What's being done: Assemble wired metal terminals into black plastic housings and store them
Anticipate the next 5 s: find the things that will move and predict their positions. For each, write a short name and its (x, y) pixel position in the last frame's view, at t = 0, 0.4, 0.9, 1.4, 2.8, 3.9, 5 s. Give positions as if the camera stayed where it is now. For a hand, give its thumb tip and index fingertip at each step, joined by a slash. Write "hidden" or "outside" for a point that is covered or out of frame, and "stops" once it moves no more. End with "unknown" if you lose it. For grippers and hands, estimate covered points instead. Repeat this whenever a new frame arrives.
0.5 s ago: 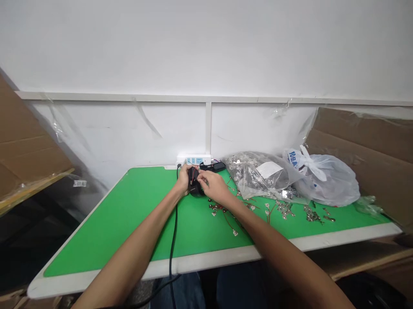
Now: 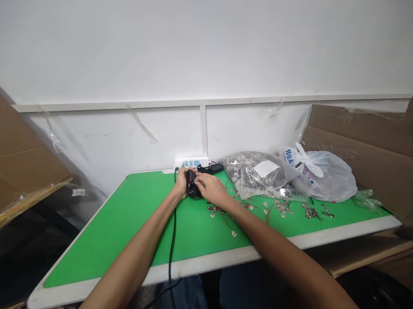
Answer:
left hand: (189, 168)/(192, 169) (192, 165)/(197, 169) (185, 159)/(194, 167) (180, 161)/(194, 167) (184, 162)/(193, 170) (181, 161)/(193, 168) (188, 165)/(198, 170)

